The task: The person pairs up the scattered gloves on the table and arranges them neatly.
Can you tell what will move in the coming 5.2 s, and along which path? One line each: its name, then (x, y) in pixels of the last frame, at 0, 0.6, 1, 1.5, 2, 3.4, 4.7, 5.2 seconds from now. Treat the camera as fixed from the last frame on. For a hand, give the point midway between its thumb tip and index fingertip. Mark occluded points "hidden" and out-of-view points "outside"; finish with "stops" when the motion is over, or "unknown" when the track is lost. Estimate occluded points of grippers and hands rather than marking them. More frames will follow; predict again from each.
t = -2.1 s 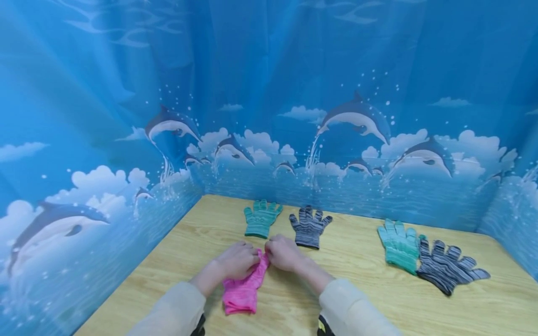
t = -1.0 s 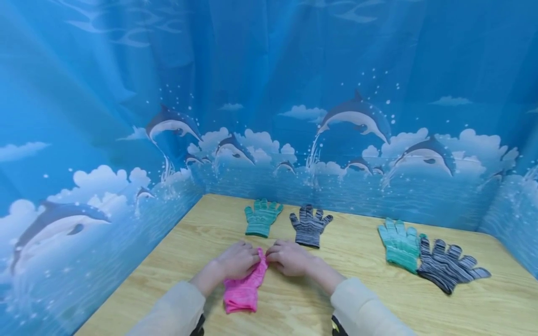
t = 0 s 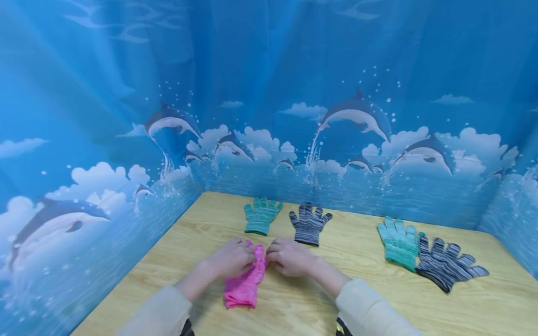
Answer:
left hand: (254, 267) (256, 297) (253, 297) (256, 304) (255, 303) (238, 248) (238, 254) (233, 255)
right hand: (267, 264) (264, 274) (264, 274) (263, 273) (258, 275) (250, 267) (251, 267) (247, 265)

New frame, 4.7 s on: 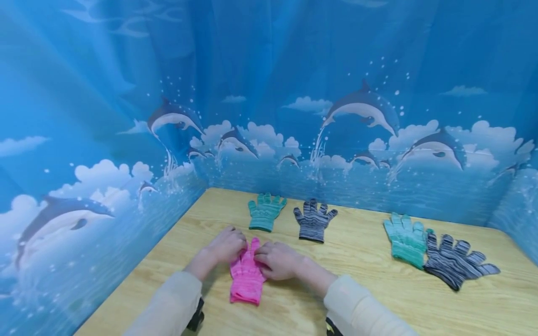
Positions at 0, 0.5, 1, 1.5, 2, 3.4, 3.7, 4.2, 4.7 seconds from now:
left hand: (242, 251) (237, 252) (234, 263) (234, 267) (233, 272) (256, 273) stops
right hand: (255, 264) (251, 262) (243, 269) (241, 273) (245, 276) (273, 264) (283, 254) (326, 236) (375, 233)

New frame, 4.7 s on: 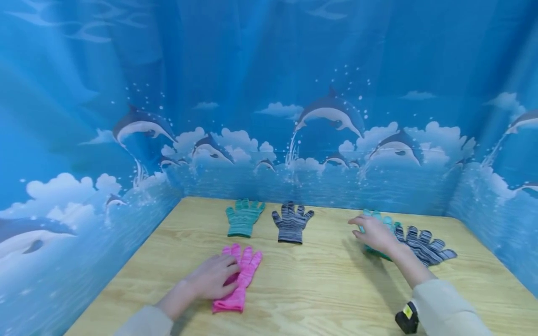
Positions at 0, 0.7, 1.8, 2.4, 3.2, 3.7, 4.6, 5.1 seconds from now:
green knit glove: (381, 231) (378, 233) (372, 230) (369, 228) (353, 237) (343, 249) (339, 258) (341, 258)
left hand: (239, 279) (239, 279) (238, 280) (236, 280) (237, 279) (236, 257) (236, 236) (234, 237)
right hand: (350, 229) (374, 245) (372, 228) (376, 220) (363, 229) (351, 244) (344, 253) (346, 254)

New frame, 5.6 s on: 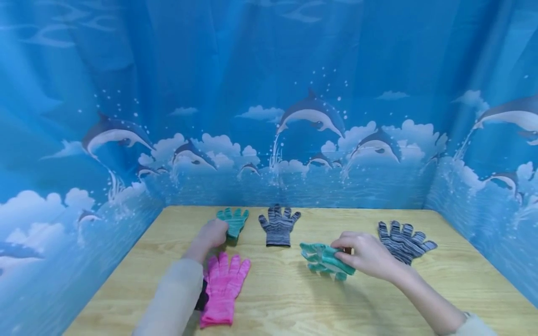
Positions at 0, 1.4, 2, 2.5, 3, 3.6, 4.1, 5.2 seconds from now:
green knit glove: (328, 260) (285, 278) (283, 279) (285, 280) (285, 280) (290, 292) stops
green knit glove: (232, 225) (229, 216) (231, 211) (234, 210) (246, 213) (271, 229) (286, 265) (284, 279)
left hand: (221, 237) (216, 211) (217, 207) (220, 205) (233, 206) (254, 225) (269, 263) (279, 300)
right hand: (332, 254) (275, 297) (273, 311) (274, 313) (282, 312) (290, 316) (293, 323) (296, 325)

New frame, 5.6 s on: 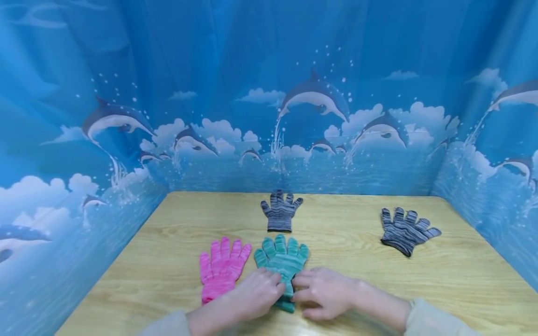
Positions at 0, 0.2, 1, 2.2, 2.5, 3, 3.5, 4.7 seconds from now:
left hand: (274, 294) (274, 299) (274, 298) (274, 301) (273, 302) (267, 304) (266, 309) (284, 310)
right hand: (296, 309) (297, 307) (287, 302) (285, 306) (285, 309) (285, 303) (286, 310) (298, 265)

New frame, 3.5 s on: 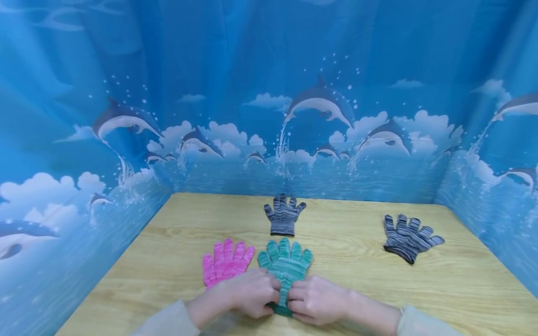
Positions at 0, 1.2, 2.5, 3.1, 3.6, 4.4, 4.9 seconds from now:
left hand: (269, 311) (287, 313) (289, 323) stops
right hand: (289, 312) (302, 268) (307, 249) (309, 252) (310, 251) (309, 252) (296, 243)

